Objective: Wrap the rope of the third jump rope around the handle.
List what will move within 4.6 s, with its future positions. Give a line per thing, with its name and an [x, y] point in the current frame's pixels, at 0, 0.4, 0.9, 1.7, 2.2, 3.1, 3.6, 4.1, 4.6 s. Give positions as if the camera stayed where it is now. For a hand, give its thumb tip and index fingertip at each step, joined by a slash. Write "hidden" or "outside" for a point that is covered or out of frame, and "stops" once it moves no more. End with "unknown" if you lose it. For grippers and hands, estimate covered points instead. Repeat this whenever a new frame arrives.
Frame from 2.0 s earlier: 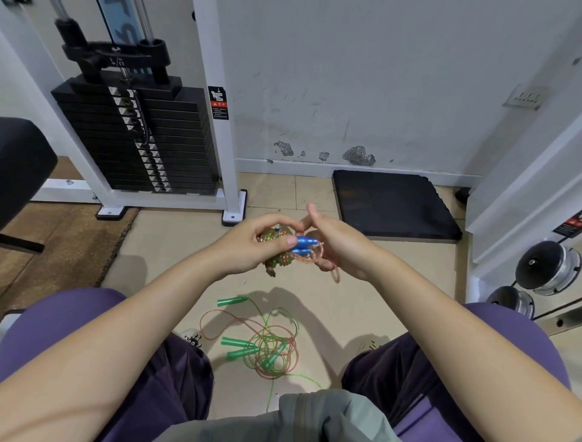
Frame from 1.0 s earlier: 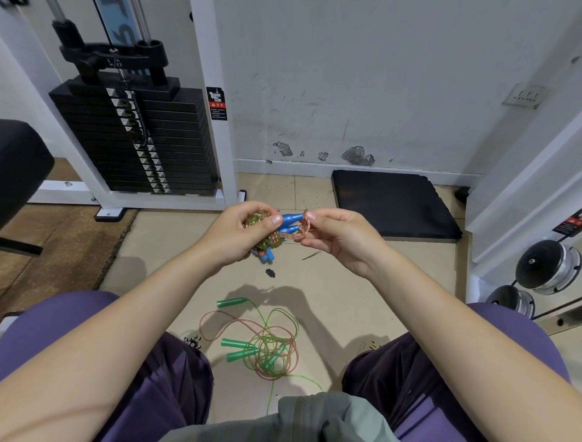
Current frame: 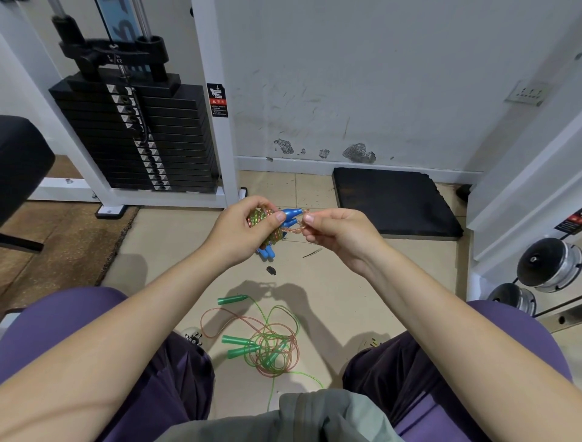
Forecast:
beaded jump rope with blue handles: [272, 221] [273, 221] [270, 219] [276, 231] [270, 231] [264, 226] [257, 207] [278, 256] [294, 244]
left hand: [281, 212]/[278, 213] [281, 212]/[279, 212] [279, 210]/[274, 210] [288, 221]/[282, 224] [282, 219]/[279, 222] [274, 216]/[278, 216] [269, 193]/[267, 196] [284, 244]/[278, 247] [280, 252]/[277, 252]
right hand: [304, 221]/[302, 221] [303, 221]/[304, 215] [300, 221]/[293, 220] [296, 225]/[302, 215] [318, 198]/[320, 202] [319, 203]/[320, 217] [310, 180]/[316, 193] [308, 237]/[312, 246] [313, 243]/[325, 235]

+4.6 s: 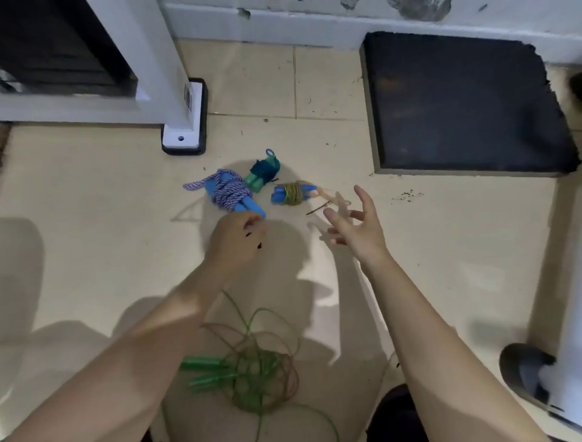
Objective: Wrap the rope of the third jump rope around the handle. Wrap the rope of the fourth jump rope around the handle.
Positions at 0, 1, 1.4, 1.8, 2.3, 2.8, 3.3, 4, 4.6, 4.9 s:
green jump rope: [252, 369] outside hidden hidden hidden hidden hidden hidden hidden hidden
orange jump rope with green handles: [255, 375] [269, 441] hidden hidden hidden hidden hidden hidden hidden hidden
left hand: [264, 223]/[260, 219] [245, 395]/[217, 388] unknown
right hand: [327, 210]/[351, 189] [322, 337]/[322, 337] unknown

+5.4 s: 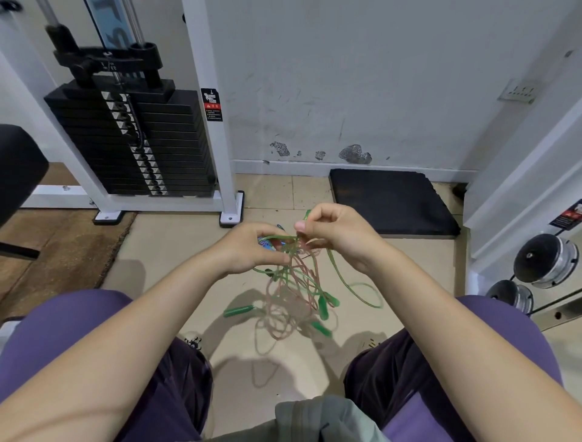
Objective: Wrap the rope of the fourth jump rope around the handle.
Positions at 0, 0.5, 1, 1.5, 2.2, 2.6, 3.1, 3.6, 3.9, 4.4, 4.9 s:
green jump rope: [302, 273] [309, 242] [279, 277] [264, 280] [274, 267] [271, 266] [269, 249] [271, 256] [277, 261] [281, 267] [279, 277]
orange jump rope with green handles: [293, 292] [309, 267] [284, 309] [264, 305] [268, 308] [276, 295] [276, 276] [269, 280] [286, 289] [284, 294] [291, 290]
left hand: [291, 262]/[293, 244] [244, 197]/[234, 213] [282, 224]/[281, 226] [288, 237]/[290, 238] [284, 255]/[278, 269] [286, 228]/[289, 245] [254, 208]/[259, 217] [277, 220]/[281, 230] [249, 192]/[258, 200] [271, 211]/[278, 222] [286, 223]/[295, 231]
right hand: [296, 228]/[308, 229] [346, 195]/[351, 203] [289, 229]/[287, 229] [305, 212]/[319, 206] [324, 195]/[320, 203] [284, 243]/[293, 241] [305, 234]/[311, 235] [290, 233]/[292, 227] [291, 256]/[290, 251] [298, 251]/[299, 252] [283, 260]/[283, 256]

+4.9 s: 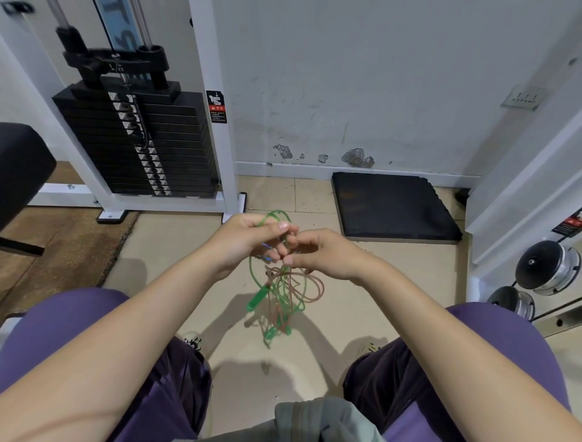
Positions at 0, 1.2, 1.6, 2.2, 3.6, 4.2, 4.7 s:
green jump rope: [280, 278] [287, 274] [280, 271] [277, 260] [279, 262] [268, 264] [278, 272]
orange jump rope with green handles: [291, 292] [287, 299] [283, 299] [271, 278] [281, 294] [268, 287] [281, 297]
left hand: [288, 225]/[296, 233] [295, 255]/[293, 254] [286, 223]/[284, 230] [276, 243]/[264, 235] [265, 211]/[264, 214] [276, 212]/[272, 216] [291, 238]/[288, 240]
right hand: [284, 262]/[284, 258] [305, 213]/[302, 215] [285, 254]/[288, 252] [328, 209]/[326, 213] [296, 241]/[300, 241] [281, 251]/[280, 248] [296, 224]/[297, 233]

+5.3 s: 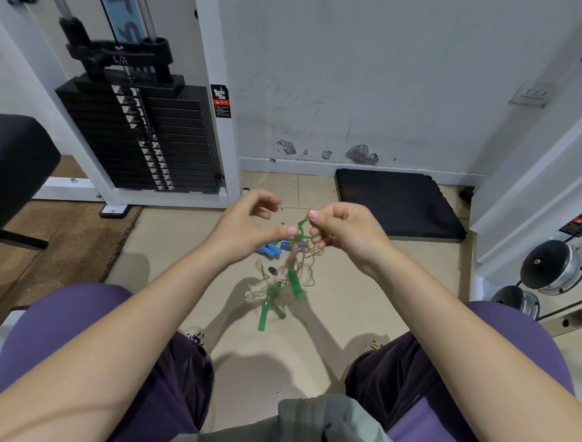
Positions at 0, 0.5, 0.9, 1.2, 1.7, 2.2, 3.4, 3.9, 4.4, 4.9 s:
green jump rope: [293, 269] [290, 251] [284, 275] [298, 262] [302, 289] [304, 283] [304, 286] [304, 288] [308, 273] [306, 291]
orange jump rope with green handles: [289, 278] [278, 288] [275, 307] [291, 299] [301, 312] [299, 308] [312, 318] [309, 327] [299, 333] [302, 343]
left hand: [295, 232]/[280, 209] [263, 191]/[267, 195] [298, 235]/[286, 244] [257, 185]/[252, 201] [297, 242]/[287, 260] [293, 223]/[282, 254] [301, 249]/[287, 263] [271, 205]/[281, 204] [237, 174]/[240, 195] [292, 228]/[287, 230]
right hand: [309, 214]/[314, 225] [323, 207]/[324, 216] [311, 213]/[314, 221] [306, 221]/[315, 228] [292, 257]/[297, 257] [293, 255]/[299, 260] [294, 248]/[296, 256] [292, 262]/[300, 272] [304, 258]/[309, 270] [289, 269]/[298, 275]

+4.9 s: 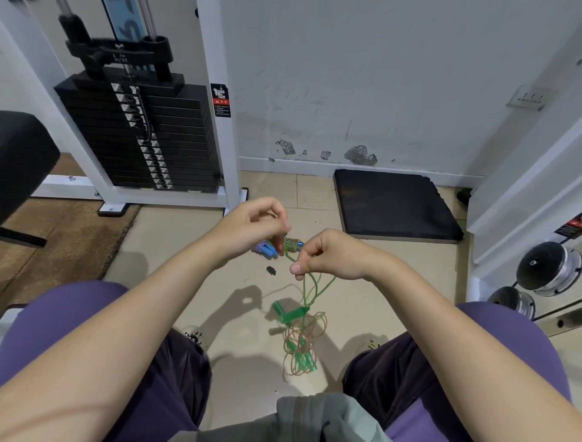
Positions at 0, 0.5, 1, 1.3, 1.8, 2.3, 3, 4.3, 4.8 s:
green jump rope: [305, 290] [302, 293] [304, 289] [298, 293] [299, 288] [296, 274] [303, 247] [271, 262] [279, 264]
orange jump rope with green handles: [300, 342] [293, 355] [285, 360] [286, 358] [287, 332] [287, 332] [278, 326] [275, 356] [275, 356]
left hand: [292, 228]/[286, 229] [285, 274]/[295, 267] [285, 226]/[283, 237] [296, 250]/[289, 259] [295, 227]/[295, 216] [302, 264]/[302, 246] [266, 199]/[267, 217] [279, 209]/[279, 223] [271, 204]/[279, 216]
right hand: [288, 268]/[296, 274] [290, 267]/[298, 272] [299, 262]/[305, 271] [288, 263]/[295, 270] [295, 252]/[294, 261] [303, 223]/[301, 235] [352, 200]/[352, 215] [299, 229]/[315, 246] [292, 246]/[289, 242]

